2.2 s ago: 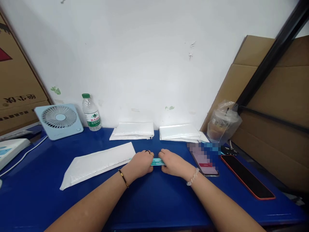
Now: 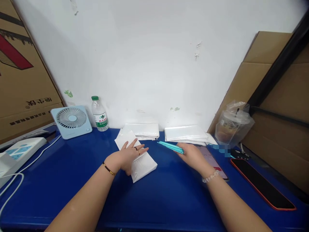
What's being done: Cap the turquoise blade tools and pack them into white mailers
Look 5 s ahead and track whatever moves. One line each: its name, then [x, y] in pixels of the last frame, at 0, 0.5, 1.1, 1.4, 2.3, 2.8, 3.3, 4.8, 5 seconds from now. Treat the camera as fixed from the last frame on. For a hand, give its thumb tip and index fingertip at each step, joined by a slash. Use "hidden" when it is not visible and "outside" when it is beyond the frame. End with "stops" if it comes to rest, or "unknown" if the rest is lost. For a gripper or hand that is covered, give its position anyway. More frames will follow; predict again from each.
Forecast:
white padded mailer: [136, 153] [140, 148] [142, 152] [142, 150] [140, 142] [149, 147] [151, 146] [186, 129] [186, 129]
left hand: [130, 176]/[149, 151] [152, 165]/[154, 149] [148, 160]/[147, 146] [148, 159]/[148, 146] [145, 144]/[139, 123] [153, 153]/[153, 133] [143, 139]/[150, 135] [132, 136]/[133, 137] [127, 130]/[135, 136]
right hand: [177, 151]/[177, 152] [180, 147]/[178, 147] [183, 153]/[182, 153] [183, 151]/[181, 150] [142, 112]/[142, 115] [157, 137]/[157, 138] [153, 130]/[153, 118] [156, 127]/[159, 129] [152, 128]/[152, 127]

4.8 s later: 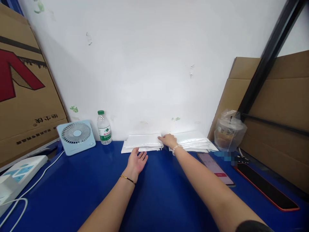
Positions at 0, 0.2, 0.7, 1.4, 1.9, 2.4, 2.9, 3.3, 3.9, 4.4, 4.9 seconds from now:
white padded mailer: [143, 140] [144, 139] [140, 153] [166, 135] [142, 137] [135, 170] stops
bundle of turquoise blade tools: hidden hidden hidden [182, 163] [186, 164] [180, 174] [186, 178] stops
left hand: [139, 147]/[139, 149] [135, 142]/[141, 147] [131, 142]/[135, 142] [169, 139]/[157, 126] [149, 133]/[140, 122] [157, 172]/[153, 152] [174, 176]/[174, 165] [166, 167]/[166, 169] [169, 171]/[165, 168] [164, 165]/[162, 162] [166, 167]/[164, 168]
right hand: [160, 137]/[163, 139] [158, 138]/[158, 137] [161, 170]/[156, 171] [168, 151]/[165, 156] [180, 149]/[184, 158] [176, 158]/[179, 164] [183, 159]/[183, 163] [182, 167]/[182, 167] [183, 168]/[183, 168] [185, 163]/[186, 165] [183, 169]/[184, 171]

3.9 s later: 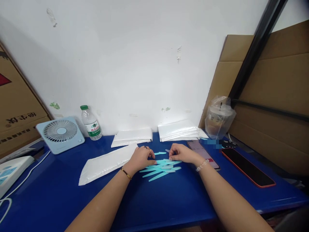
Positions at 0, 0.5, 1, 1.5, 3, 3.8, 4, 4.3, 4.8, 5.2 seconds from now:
left hand: [156, 162]/[154, 159] [151, 156]/[150, 154] [154, 158]/[152, 159] [148, 156]/[146, 154] [156, 159]/[153, 155] [159, 175]/[155, 171] [159, 169]/[155, 168] [154, 159]/[151, 157] [159, 168]/[155, 168] [161, 168]/[156, 162]
right hand: [170, 158]/[170, 157] [173, 153]/[174, 154] [170, 159]/[171, 160] [170, 155]/[170, 154] [169, 161]/[170, 159] [169, 169]/[170, 166] [168, 169]/[169, 167] [171, 154]/[173, 156] [169, 171]/[171, 169] [175, 168]/[175, 163]

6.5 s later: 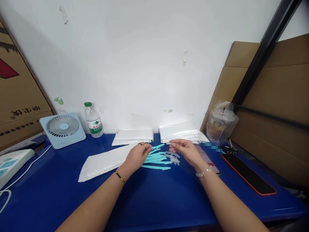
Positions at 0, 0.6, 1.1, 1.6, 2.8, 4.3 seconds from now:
turquoise blade tool: [153, 149] [158, 153] [156, 176] stops
left hand: [151, 148]/[152, 151] [154, 152]/[155, 156] [154, 170]/[155, 168] [152, 164]/[152, 168] [155, 165]/[157, 163] [150, 160]/[148, 164]
right hand: [173, 144]/[170, 143] [166, 152]/[165, 153] [177, 161]/[175, 161] [174, 163]/[172, 166] [175, 158]/[171, 159] [175, 163]/[174, 166]

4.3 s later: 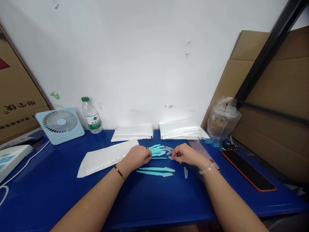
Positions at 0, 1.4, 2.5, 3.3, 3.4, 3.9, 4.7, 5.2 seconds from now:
left hand: [150, 157]/[147, 160] [154, 155]/[149, 159] [152, 154]/[152, 154] [150, 155]/[148, 157] [150, 155]/[149, 158] [155, 158]/[153, 158] [155, 155]/[151, 159] [154, 154]/[149, 159]
right hand: [175, 159]/[174, 163] [170, 155]/[169, 158] [172, 153]/[170, 155] [175, 160]/[174, 160] [176, 156]/[174, 158] [169, 157]/[167, 158] [174, 157]/[173, 158] [167, 155]/[167, 157]

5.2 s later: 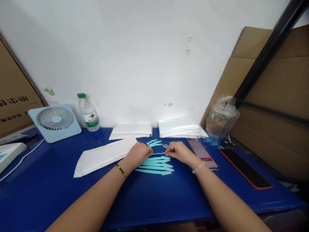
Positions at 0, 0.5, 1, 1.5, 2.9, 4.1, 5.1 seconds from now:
left hand: [153, 152]/[148, 158] [155, 154]/[154, 156] [148, 149]/[148, 150] [147, 151]/[148, 154] [148, 149]/[148, 151] stops
right hand: [166, 154]/[166, 155] [169, 151]/[167, 153] [176, 150]/[175, 151] [171, 151]/[170, 154] [168, 149]/[168, 150] [172, 147]/[170, 143] [167, 147]/[166, 149]

